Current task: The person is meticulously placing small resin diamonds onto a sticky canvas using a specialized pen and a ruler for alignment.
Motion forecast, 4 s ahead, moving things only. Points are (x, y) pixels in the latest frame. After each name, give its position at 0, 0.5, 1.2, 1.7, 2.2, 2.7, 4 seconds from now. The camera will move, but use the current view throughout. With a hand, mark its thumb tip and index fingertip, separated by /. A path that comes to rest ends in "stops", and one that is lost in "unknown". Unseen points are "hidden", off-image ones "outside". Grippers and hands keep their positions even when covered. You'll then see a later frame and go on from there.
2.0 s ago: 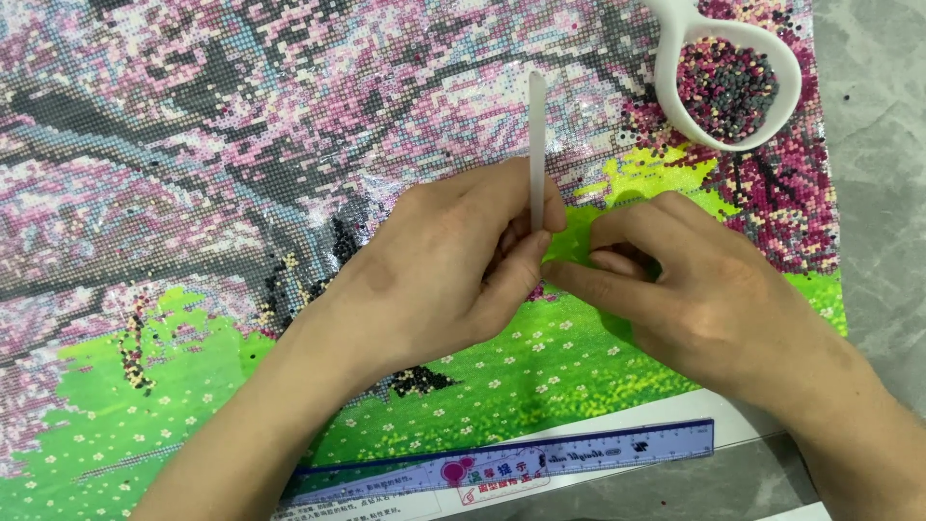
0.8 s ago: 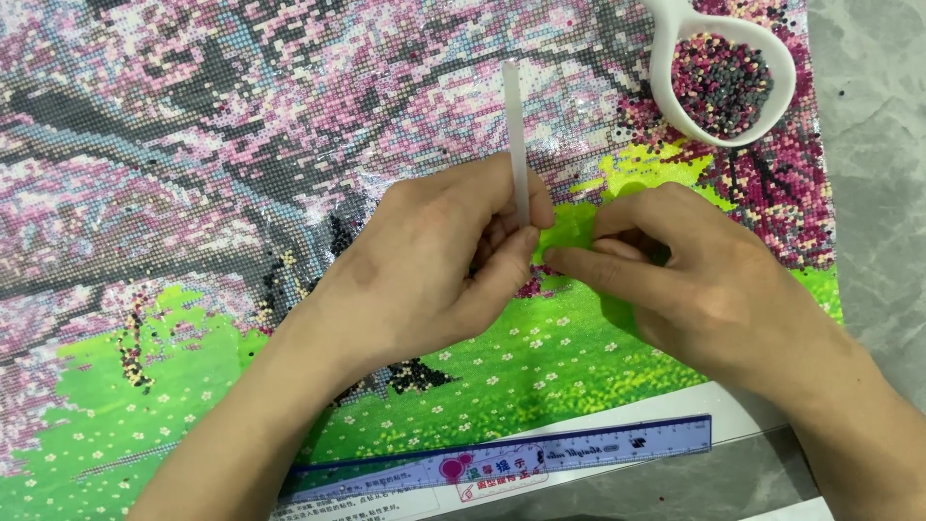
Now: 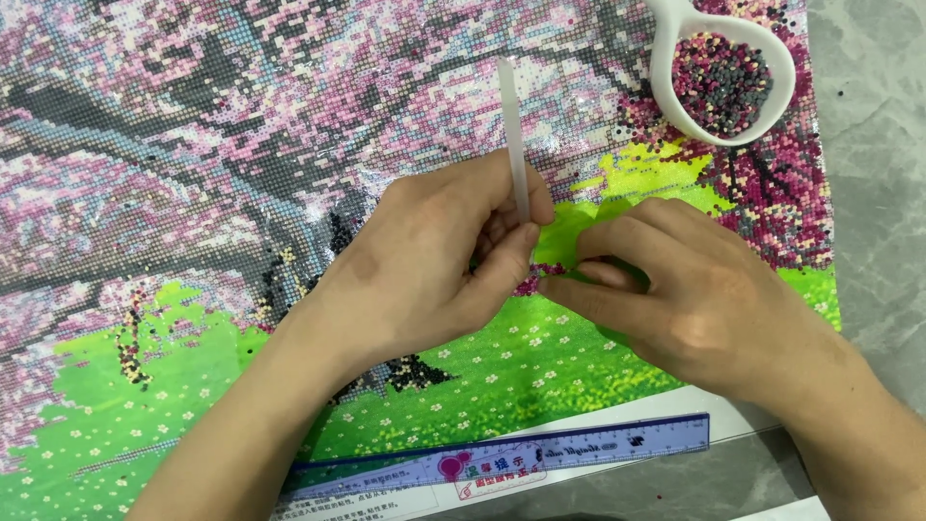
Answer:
translucent white diamond painting pen: (517, 159) (515, 160) (513, 160) (514, 160) (513, 160) (510, 159) outside
left hand: (522, 237)/(533, 224) (522, 237)/(534, 225) (520, 238)/(531, 225) (520, 239)/(535, 222) (520, 239)/(531, 226) (522, 234)/(532, 220) outside
right hand: (582, 273)/(535, 270) (578, 271)/(540, 269) (576, 275)/(537, 269) (571, 269)/(537, 267) (576, 271)/(541, 269) (584, 272)/(559, 261) (637, 384)/(656, 322)

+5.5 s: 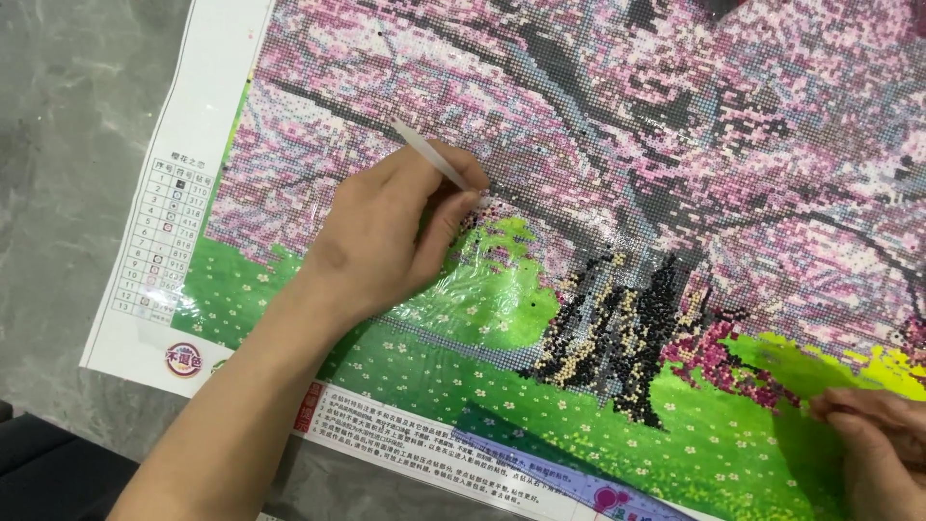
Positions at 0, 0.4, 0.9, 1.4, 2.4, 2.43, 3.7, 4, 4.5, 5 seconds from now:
translucent white diamond painting pen: (441, 165) (467, 93) (476, 134) (487, 140) outside outside (887, 343) (883, 354) (837, 365) (838, 373)
left hand: (471, 194)/(478, 187) (498, 149)/(503, 147) (489, 188)/(495, 183) (492, 190)/(498, 184) (808, 116)/(839, 67) (863, 93)/(892, 40) (889, 393)/(913, 391) (889, 410)/(903, 400) (845, 405)/(858, 393) (846, 404)/(864, 391)
right hand: (838, 412)/(836, 391) (742, 364)/(747, 350) (567, 205)/(543, 192) (572, 202)/(554, 185) (696, 172)/(687, 140) (752, 161)/(746, 125) (856, 253)/(859, 239) (836, 254)/(837, 237) (837, 257)/(831, 241) (834, 255)/(828, 239)

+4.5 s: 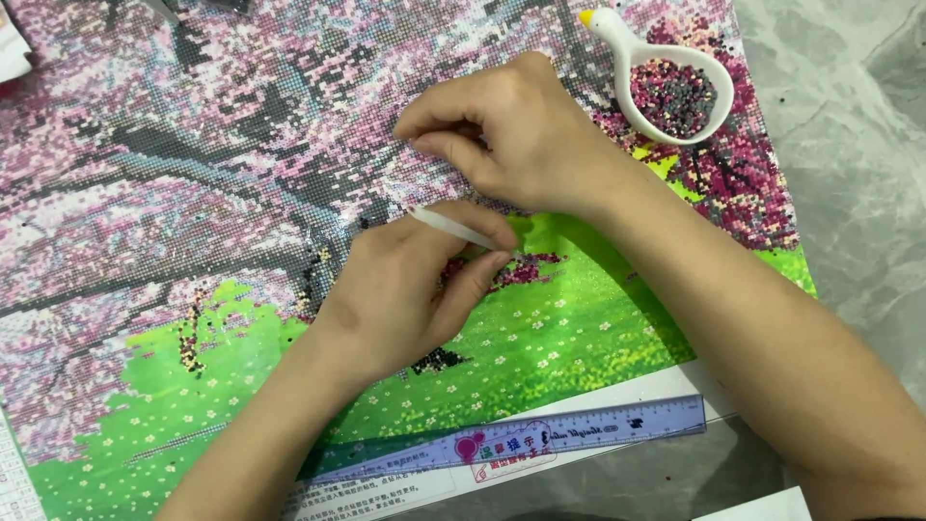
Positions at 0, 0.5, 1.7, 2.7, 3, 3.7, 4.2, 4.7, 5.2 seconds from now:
translucent white diamond painting pen: (466, 233) (479, 237) (484, 238) (481, 239) (482, 241) (483, 240) (482, 239) (468, 227) (555, 294)
left hand: (495, 260)/(502, 242) (506, 255)/(508, 235) (511, 256)/(511, 239) (516, 258)/(515, 238) (515, 258)/(516, 242) (517, 259)/(518, 240) (515, 258)/(519, 241) (508, 247)/(512, 232) (498, 302)/(539, 264)

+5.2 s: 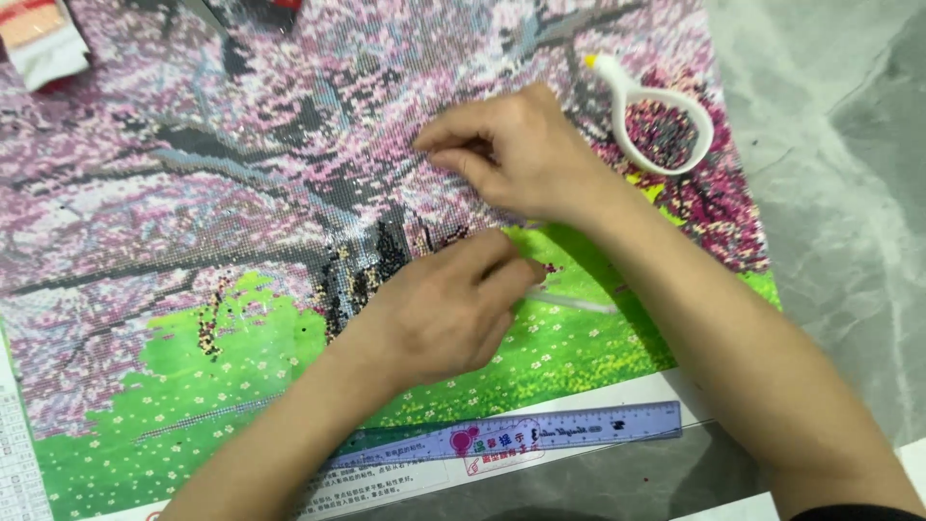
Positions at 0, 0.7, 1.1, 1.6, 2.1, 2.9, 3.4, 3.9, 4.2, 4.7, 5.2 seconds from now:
translucent white diamond painting pen: (553, 298) hidden hidden (496, 283) (539, 331) (538, 326) (512, 373) (473, 422) (480, 428) (432, 483) (367, 393)
transparent blue ruler: (493, 436) (492, 446) (500, 394) (462, 331) (458, 341) (455, 365) (457, 339) (435, 353) (433, 361) (435, 374) (274, 463)
left hand: (502, 303)/(541, 271) (524, 430)/(515, 423) (530, 411)/(519, 369) (492, 334)/(483, 291) (528, 299)/(523, 291) (502, 312)/(500, 308) (485, 368)/(453, 376) (433, 391)/(412, 411) (460, 404)/(421, 422) (388, 457)/(365, 504) (375, 424)/(322, 416)
right hand: (437, 158)/(412, 144) (435, 168)/(411, 154) (458, 142)/(428, 114) (581, 272)/(528, 260) (569, 271)/(551, 275) (564, 266)/(552, 274) (556, 275)/(547, 260) (575, 266)/(545, 257) (540, 299)/(500, 275) (520, 305)/(508, 285) (522, 306)/(412, 315)

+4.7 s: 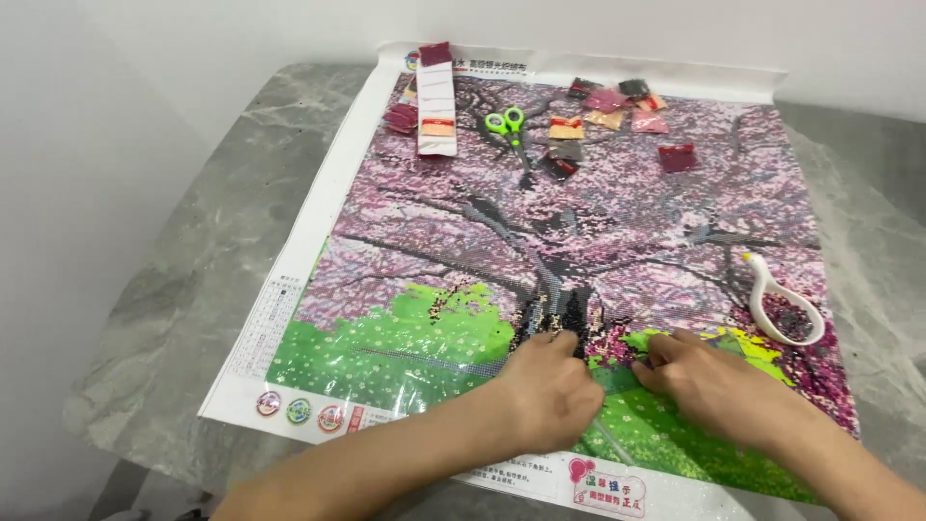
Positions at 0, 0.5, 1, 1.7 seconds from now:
translucent white diamond painting pen: (603, 431) (531, 388) (510, 400) hidden
transparent blue ruler: (608, 379) (479, 387) (547, 414) (608, 433)
left hand: (575, 405)/(549, 428) (527, 412)/(492, 389) (520, 445)/(507, 429) (427, 370)/(423, 331)
right hand: (654, 385)/(645, 371) (689, 354)/(627, 324) (685, 319)/(637, 294) (702, 326)/(668, 292)

